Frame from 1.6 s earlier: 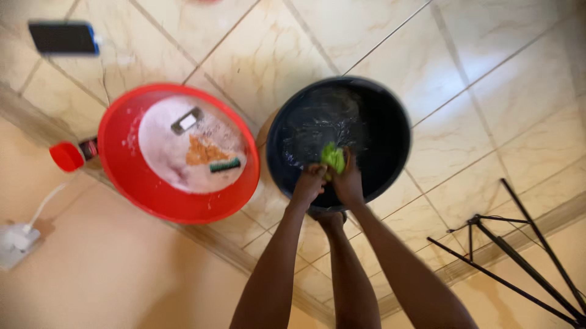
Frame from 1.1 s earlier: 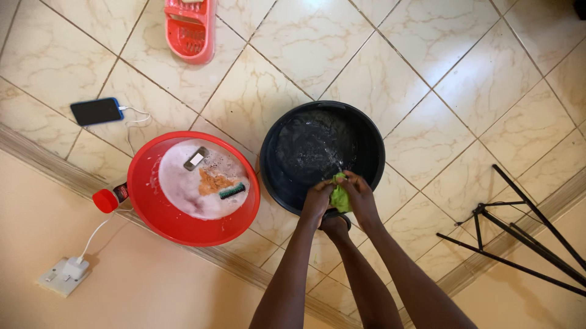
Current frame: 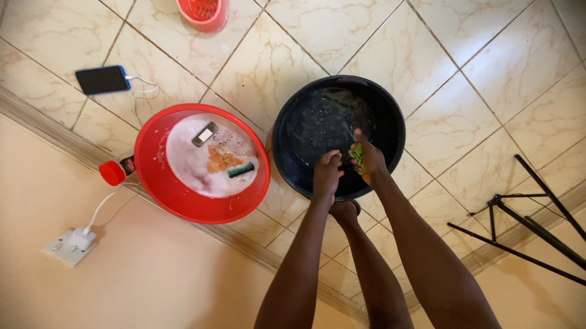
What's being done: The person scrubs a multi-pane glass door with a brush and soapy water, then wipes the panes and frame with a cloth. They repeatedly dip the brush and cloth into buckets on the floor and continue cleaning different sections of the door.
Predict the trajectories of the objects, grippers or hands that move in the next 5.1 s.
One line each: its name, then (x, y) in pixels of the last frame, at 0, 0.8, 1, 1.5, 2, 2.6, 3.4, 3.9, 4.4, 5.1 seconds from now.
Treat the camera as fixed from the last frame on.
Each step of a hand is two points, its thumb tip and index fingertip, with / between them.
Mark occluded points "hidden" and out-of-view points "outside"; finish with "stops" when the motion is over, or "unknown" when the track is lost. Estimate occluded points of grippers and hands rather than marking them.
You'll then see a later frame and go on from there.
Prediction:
green cloth: (357, 157) (348, 165) (346, 164) (368, 223) hidden hidden hidden hidden hidden hidden
left hand: (338, 154)/(339, 151) (332, 165)/(335, 161) (330, 166)/(335, 163) (348, 234)/(340, 216) unknown
right hand: (357, 135)/(355, 147) (346, 153)/(345, 164) (344, 151)/(343, 162) (368, 192)/(356, 201) outside unknown

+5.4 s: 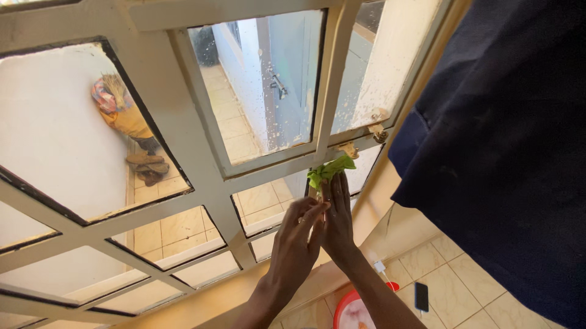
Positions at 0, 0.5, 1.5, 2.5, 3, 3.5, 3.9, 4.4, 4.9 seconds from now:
green cloth: (331, 170) (351, 184) (347, 188) (283, 223) (265, 211) (280, 224) (258, 226) (269, 234) (338, 182)
left hand: (322, 218)/(324, 201) (315, 218)/(317, 202) (293, 240)/(293, 226) (266, 250)/(260, 240) (249, 250)/(245, 238) (244, 250)/(242, 242) (248, 251)/(250, 246) (272, 250)/(273, 244) (279, 256)/(279, 248)
right hand: (317, 204)/(327, 178) (330, 199)/(348, 182) (335, 188)/(346, 175) (285, 230)/(285, 216) (265, 223)/(273, 195) (277, 230)/(277, 213) (262, 235)/(253, 226) (278, 230)/(276, 216) (337, 188)/(349, 172)

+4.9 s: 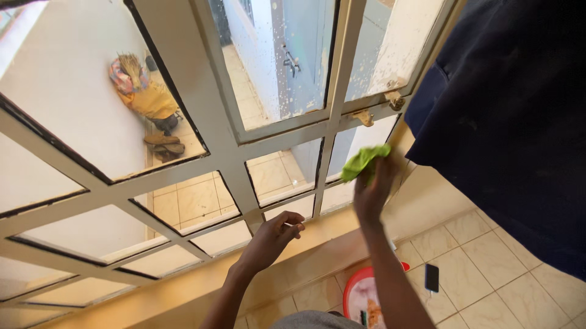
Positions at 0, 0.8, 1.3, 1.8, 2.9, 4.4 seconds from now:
green cloth: (364, 162) (347, 195) (298, 218) (343, 55) outside (381, 71)
left hand: (301, 227)/(301, 220) (286, 234)/(286, 224) (290, 235)/(283, 218) (293, 130)/(295, 98) (349, 163)/(353, 156) (354, 163)/(351, 156)
right hand: (363, 168)/(377, 152) (348, 199)/(355, 190) (298, 220)/(299, 211) (318, 114)/(322, 86) (453, 39)/(491, 6) (366, 96)/(385, 66)

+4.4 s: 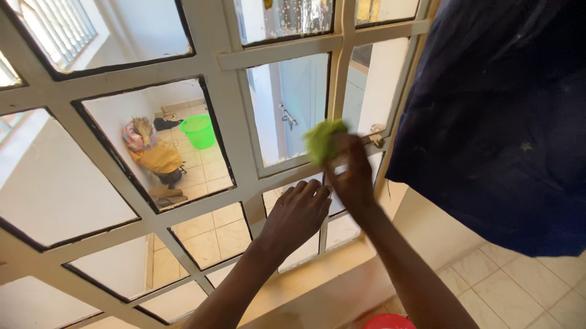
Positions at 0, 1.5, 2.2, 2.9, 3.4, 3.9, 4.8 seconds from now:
green cloth: (325, 142) (241, 158) outside outside (262, 23) outside outside
brass window handle: (268, 4) (268, 4) (268, 4) (268, 4) (268, 4) (268, 4) outside
left hand: (323, 207)/(320, 202) (218, 138)/(214, 119) outside outside outside outside outside
right hand: (319, 159)/(326, 139) (251, 165)/(245, 144) outside outside (281, 33)/outside outside (295, 5)/outside

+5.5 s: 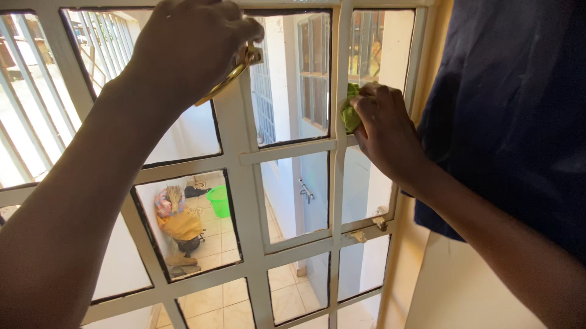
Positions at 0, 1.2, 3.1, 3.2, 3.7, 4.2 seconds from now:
green cloth: (353, 108) (353, 110) outside outside outside outside
brass window handle: (229, 78) (202, 116) stops
left hand: (241, 45)/(249, 32) (239, 52)/(236, 35) (271, 58)/(276, 19) (273, 49)/(279, 3) (244, 34)/outside (239, 17)/outside
right hand: (359, 121)/(358, 96) (350, 112)/(359, 87) outside (320, 4)/outside outside outside

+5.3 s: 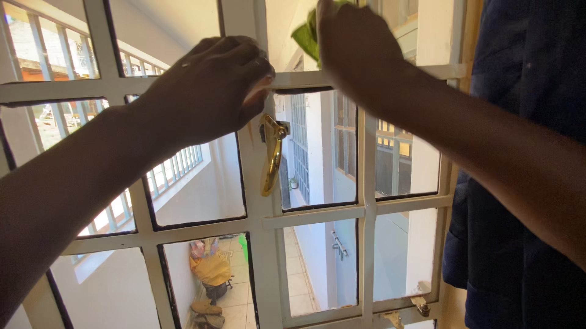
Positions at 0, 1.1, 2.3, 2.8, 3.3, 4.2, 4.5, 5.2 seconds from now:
green cloth: (311, 33) outside outside hidden hidden (347, 196) (360, 196) (361, 201)
brass window handle: (272, 158) (272, 158) (272, 158) (272, 158) (272, 158) (335, 162) (336, 164) (334, 174)
metal-framed glass window sash: (366, 144) (366, 144) (366, 144) (366, 144) (366, 144) (400, 148) (400, 146) (398, 152)
left hand: (266, 96)/(266, 76) outside (309, 4)/outside (318, 17)/outside (319, 22)/outside (325, 128)/(318, 118) (324, 128)/(321, 114) (325, 141)/(319, 127)
right hand: (335, 40)/(333, 16) outside outside unknown

